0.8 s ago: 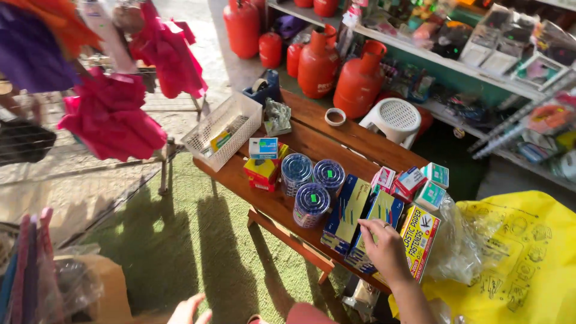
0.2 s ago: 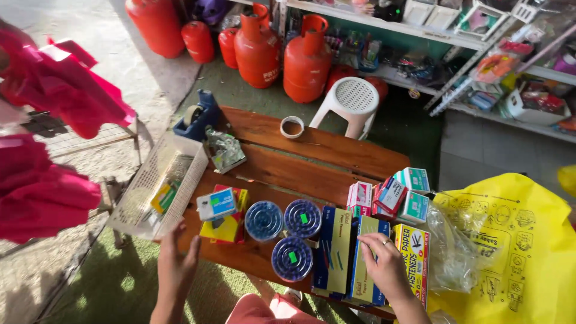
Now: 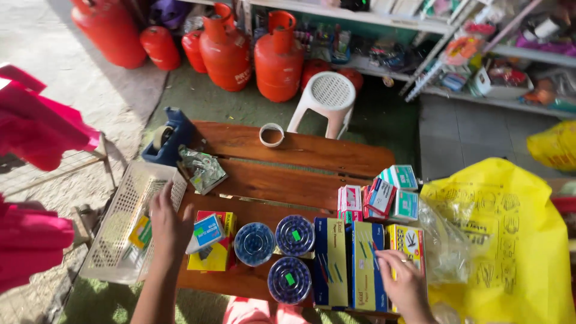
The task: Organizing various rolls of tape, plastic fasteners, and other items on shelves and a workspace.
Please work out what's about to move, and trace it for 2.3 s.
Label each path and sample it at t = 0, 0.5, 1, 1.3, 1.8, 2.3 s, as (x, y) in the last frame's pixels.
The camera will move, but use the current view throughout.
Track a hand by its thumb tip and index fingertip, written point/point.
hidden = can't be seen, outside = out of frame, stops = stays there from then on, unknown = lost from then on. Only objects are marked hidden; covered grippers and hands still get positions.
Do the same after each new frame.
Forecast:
crumpled clear plastic packet: (195, 163) (208, 146) (212, 150) (206, 134) (203, 132) (206, 140)
left hand: (192, 206)/(171, 180) (192, 144)/(192, 144) (206, 161)/(207, 136) (210, 164)/(209, 133) (197, 155)/(208, 126) (202, 151)/(208, 143)
right hand: (381, 259)/(381, 252) (384, 306)/(385, 298) (367, 306)/(371, 298) (362, 302)/(366, 296) (369, 316)/(373, 306) outside

